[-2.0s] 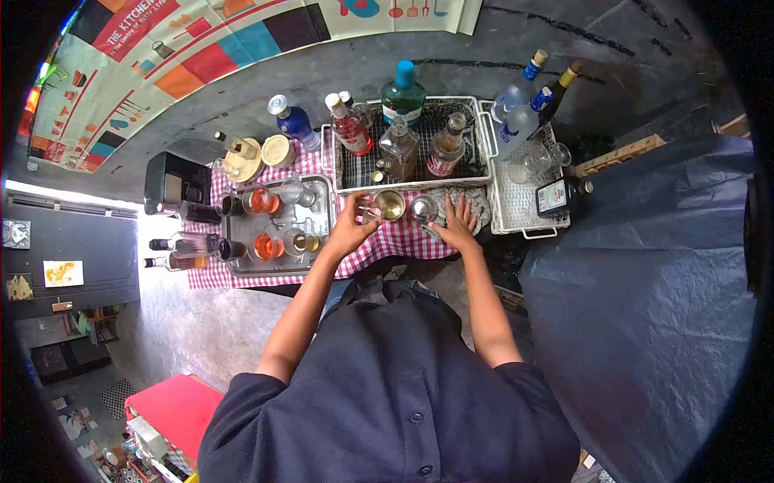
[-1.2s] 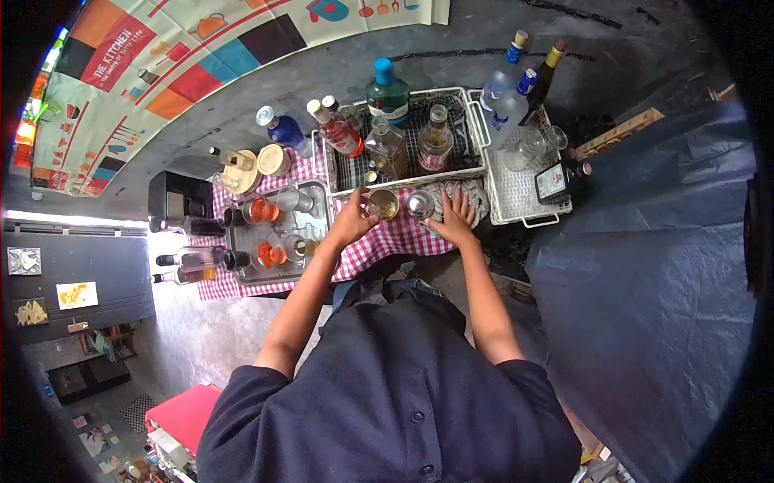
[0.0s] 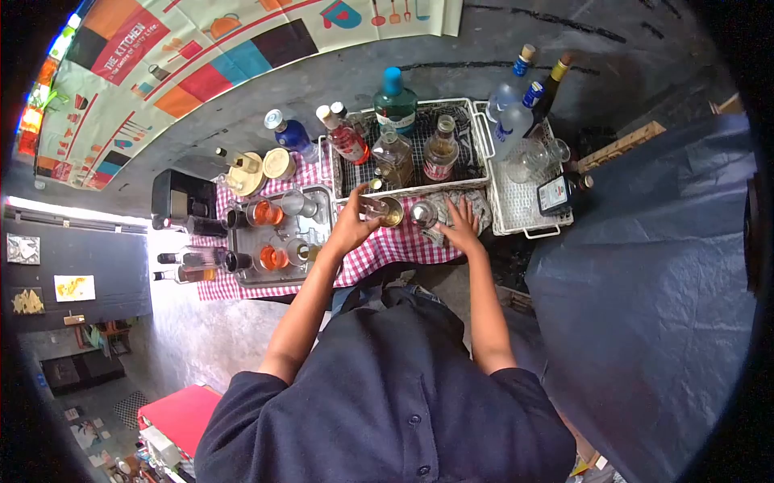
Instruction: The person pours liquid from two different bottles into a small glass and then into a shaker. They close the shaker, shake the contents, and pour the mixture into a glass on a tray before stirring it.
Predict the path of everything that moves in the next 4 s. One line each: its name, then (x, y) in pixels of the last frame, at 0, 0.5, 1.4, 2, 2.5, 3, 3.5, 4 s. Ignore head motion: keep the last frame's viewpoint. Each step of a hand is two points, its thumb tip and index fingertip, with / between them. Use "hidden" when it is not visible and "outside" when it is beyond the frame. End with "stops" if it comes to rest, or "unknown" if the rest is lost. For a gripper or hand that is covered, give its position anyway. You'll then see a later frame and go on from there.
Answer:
small clear shot glass: (374, 209) (346, 224) (326, 240) (265, 240) (204, 259) (183, 264) (190, 254) (215, 250)
round liquor bottle with Union Jack label: (440, 151) (443, 153) (468, 143) (413, 163) (293, 202) (261, 239) (269, 241) (304, 234)
left hand: (382, 220)/(366, 184) (358, 230)/(338, 203) (338, 243)/(316, 220) (273, 248)/(253, 213) (215, 276)/(191, 232) (192, 280)/(169, 238) (200, 269)/(177, 226) (226, 264)/(203, 218)
right hand: (434, 227)/(449, 199) (440, 174)/(464, 135) (453, 148)/(467, 129) (402, 202)/(371, 128) (261, 264)/(258, 190) (249, 287)/(241, 237) (257, 285)/(257, 233) (297, 275)/(296, 220)

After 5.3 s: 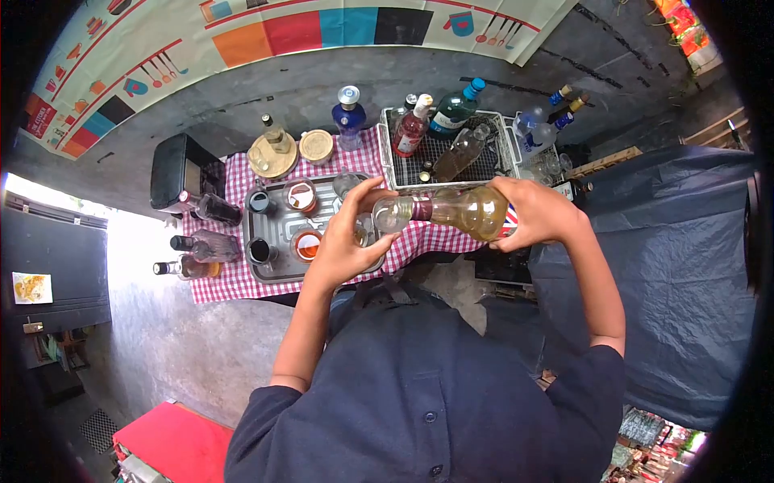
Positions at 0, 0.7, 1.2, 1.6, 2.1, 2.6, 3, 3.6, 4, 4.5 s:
small clear shot glass: (388, 219) (389, 216) (392, 209) (395, 205) (401, 202) (420, 198) (444, 193) (446, 211) (437, 224) (455, 219)
round liquor bottle with Union Jack label: (469, 211) (469, 211) (471, 205) (472, 202) (478, 200) (491, 200) (517, 186) (515, 147) (496, 146) (495, 152)
left hand: (396, 238)/(380, 179) (395, 238)/(379, 177) (397, 230)/(382, 171) (400, 227)/(384, 167) (406, 225)/(391, 164) (424, 222)/(409, 160) (450, 216)/(435, 157) (455, 227)/(438, 194) (446, 238)/(429, 210) (461, 232)/(450, 204)
right hand: (500, 241)/(494, 198) (499, 241)/(497, 197) (502, 235)/(494, 190) (504, 232)/(499, 188) (507, 230)/(502, 186) (517, 230)/(513, 188) (518, 224)/(516, 178) (503, 156)/(513, 140) (483, 155)/(494, 142) (492, 170)/(503, 151)

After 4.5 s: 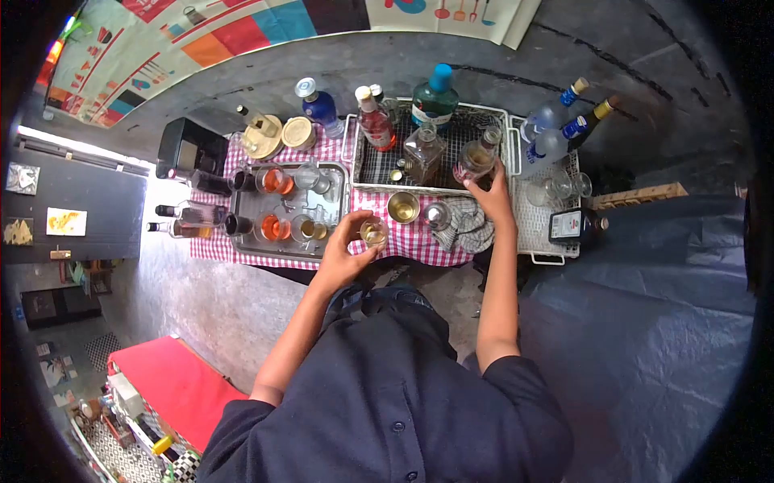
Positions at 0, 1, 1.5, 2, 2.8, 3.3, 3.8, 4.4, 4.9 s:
small clear shot glass: (373, 233) (387, 213) (391, 208) (392, 207) (395, 204) (399, 203) stops
left hand: (376, 250)/(370, 215) (397, 226)/(390, 194) (398, 222)/(392, 191) (400, 219)/(392, 188) (403, 215)/(395, 186) (406, 213)/(393, 184) (410, 213)/(400, 185) (412, 212)/(398, 178) (412, 211)/(393, 179)

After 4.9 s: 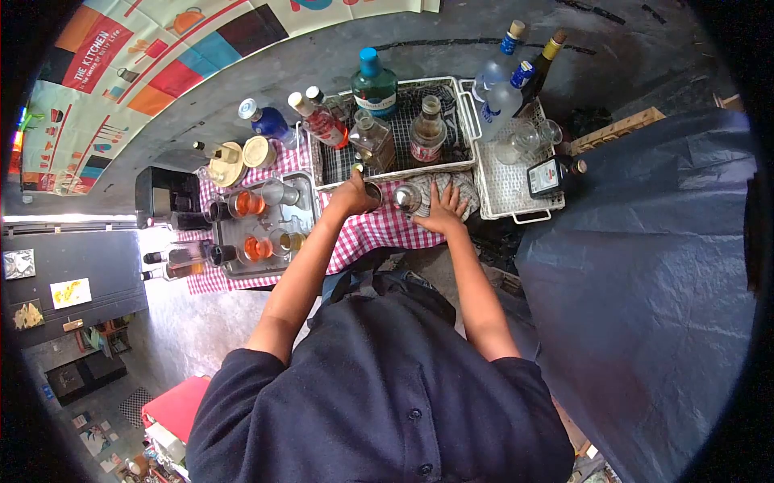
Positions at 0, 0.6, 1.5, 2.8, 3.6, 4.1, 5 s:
small clear shot glass: (368, 194) (364, 196) (289, 232) (287, 221) (250, 221) (221, 223) (224, 218)
square textured Drum whisky bottle: (373, 142) (373, 142) (373, 142) (375, 146) (362, 127) (274, 157) (275, 188)
left hand: (378, 200)/(353, 173) (371, 202)/(355, 169) (298, 243)/(283, 213) (297, 230)/(275, 203) (261, 230)/(243, 201) (230, 236)/(215, 202) (235, 235)/(215, 192)
right hand: (411, 221)/(435, 182) (412, 219)/(435, 182) (433, 199)/(453, 172) (369, 168)/(388, 136) (346, 153)/(363, 123) (271, 184)/(277, 112) (300, 225)/(289, 165)

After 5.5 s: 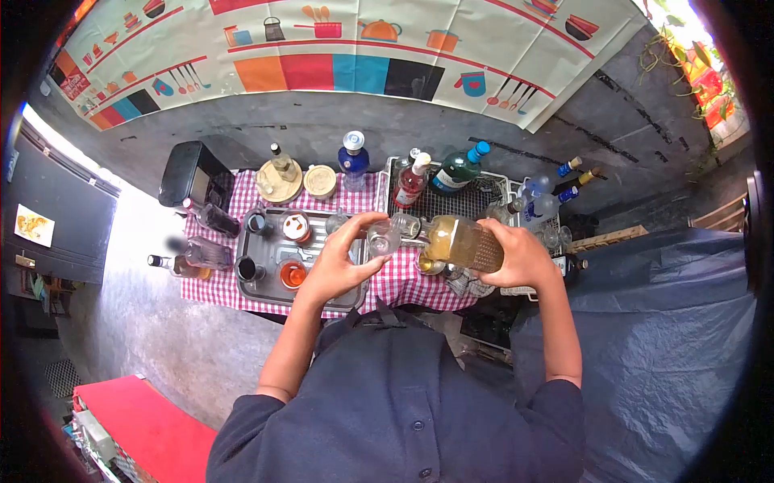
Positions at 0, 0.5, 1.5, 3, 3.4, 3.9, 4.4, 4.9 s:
small clear shot glass: (382, 239) (383, 244) (377, 240) (417, 270) (426, 265) (437, 256) (432, 258) (422, 251)
square textured Drum whisky bottle: (461, 243) (465, 250) (463, 247) (485, 271) (489, 268) (494, 269) (487, 272) (481, 261)
left hand: (385, 257)/(384, 217) (389, 262)/(391, 223) (379, 263)/(375, 212) (424, 282)/(419, 248) (432, 275)/(422, 244) (444, 265)/(432, 237) (440, 270)/(429, 240) (431, 262)/(415, 228)
right hand: (478, 275)/(479, 226) (488, 279)/(483, 231) (481, 278)/(477, 229) (483, 287)/(500, 265) (490, 287)/(504, 265) (496, 288)/(507, 268) (487, 291)/(496, 271) (492, 269)/(472, 244)

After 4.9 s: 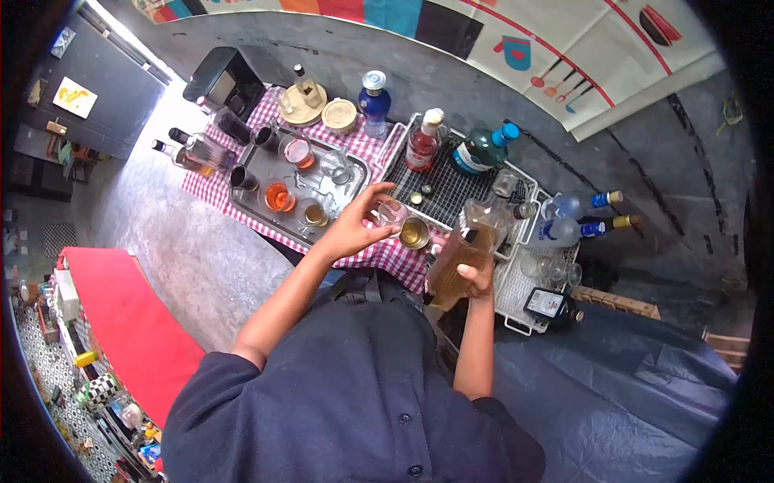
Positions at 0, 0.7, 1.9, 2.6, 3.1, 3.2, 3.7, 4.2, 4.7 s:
small clear shot glass: (389, 214) (305, 182) (243, 188) (236, 196) (236, 197) (237, 196) (260, 195) (314, 200) (349, 204)
square textured Drum whisky bottle: (463, 256) (380, 196) (321, 224) (305, 236) (308, 238) (314, 238) (343, 241) (402, 249) (437, 254)
left hand: (394, 230)/(393, 186) (310, 203)/(306, 148) (244, 210)/(253, 170) (235, 218)/(243, 174) (236, 222)/(244, 172) (237, 221)/(245, 171) (260, 221)/(268, 166) (312, 228)/(324, 168) (346, 231)/(361, 170)
right hand: (462, 268)/(456, 231) (379, 236)/(393, 183) (332, 271)/(342, 204) (318, 284)/(323, 216) (323, 285)/(328, 216) unknown

